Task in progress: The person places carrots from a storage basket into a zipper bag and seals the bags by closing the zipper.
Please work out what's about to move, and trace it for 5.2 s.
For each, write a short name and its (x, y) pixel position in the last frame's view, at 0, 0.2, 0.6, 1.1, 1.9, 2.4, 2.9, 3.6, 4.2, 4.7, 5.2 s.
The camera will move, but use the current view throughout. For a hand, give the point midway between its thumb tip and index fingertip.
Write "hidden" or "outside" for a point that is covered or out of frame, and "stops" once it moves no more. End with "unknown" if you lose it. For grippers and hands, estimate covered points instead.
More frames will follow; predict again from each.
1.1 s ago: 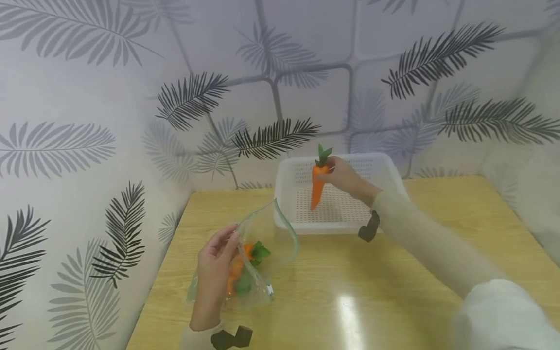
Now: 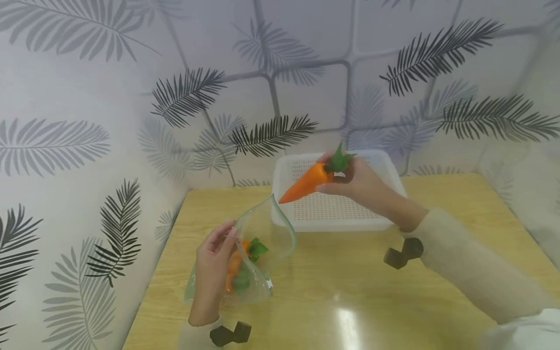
orange toy carrot with green leaves: (313, 179) (305, 187) (291, 198) (276, 203) (271, 206) (267, 210) (267, 244) (273, 252) (280, 258) (268, 250) (283, 234)
clear zipper bag with green cartoon print: (247, 257) (247, 257) (246, 258) (248, 256) (250, 255) (250, 256) (252, 255) (261, 257) (265, 261) (260, 266) (300, 257)
left hand: (241, 223) (241, 223) (242, 222) (244, 222) (245, 221) (245, 220) (244, 219) (244, 218) (250, 217) (243, 219) (263, 257)
right hand: (315, 177) (309, 185) (293, 195) (281, 202) (275, 207) (272, 209) (279, 200) (285, 199) (293, 211) (304, 198) (318, 173)

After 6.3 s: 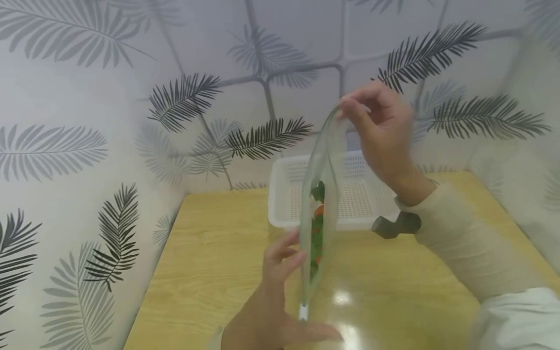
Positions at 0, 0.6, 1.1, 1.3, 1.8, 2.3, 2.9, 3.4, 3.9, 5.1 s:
orange toy carrot with green leaves: (318, 208) (366, 221) (350, 235) (343, 238) (339, 227) (345, 235) (347, 236) (350, 241) stops
clear zipper bag with green cartoon print: (317, 222) (322, 198) (317, 208) (313, 212) (312, 207) (319, 212) (323, 214) (329, 217) stops
left hand: (318, 278) (242, 192) (247, 191) (248, 189) (252, 189) (258, 191) (264, 193) (269, 194) stops
right hand: (338, 111) (380, 112) (390, 143) (384, 150) (383, 155) (383, 157) (350, 159) (278, 188) (275, 192) (322, 182)

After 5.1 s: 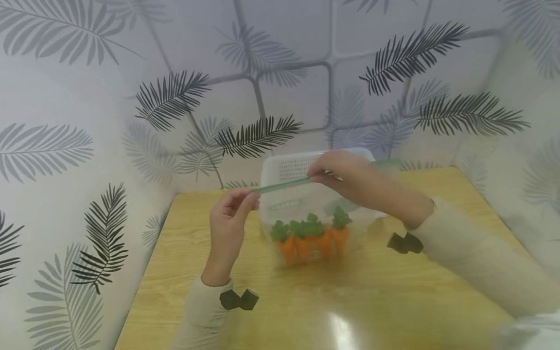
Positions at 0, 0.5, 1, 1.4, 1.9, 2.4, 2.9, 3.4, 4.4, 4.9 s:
orange toy carrot with green leaves: (339, 234) (337, 232) (336, 231) (337, 233) (338, 234) (331, 239) (302, 243) (244, 242) (227, 192) (237, 205)
clear zipper bag with green cartoon print: (318, 214) (315, 214) (315, 213) (315, 214) (317, 217) (305, 221) (267, 223) (212, 219) (192, 176) (204, 209)
left hand: (258, 194) (253, 193) (254, 193) (255, 193) (257, 196) (242, 195) (202, 192) (154, 180) (148, 151) (150, 198)
right hand: (311, 179) (358, 164) (380, 160) (380, 165) (381, 173) (371, 176) (331, 179) (264, 186) (235, 145) (241, 189)

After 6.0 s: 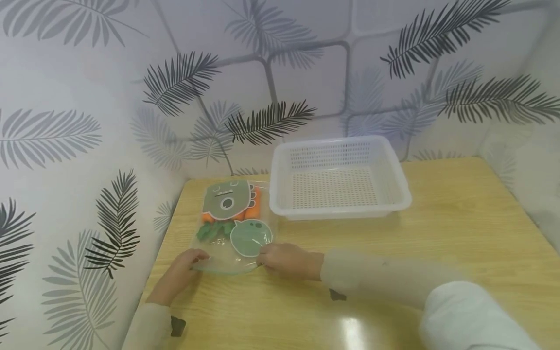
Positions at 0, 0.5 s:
left hand: (210, 256) (217, 245)

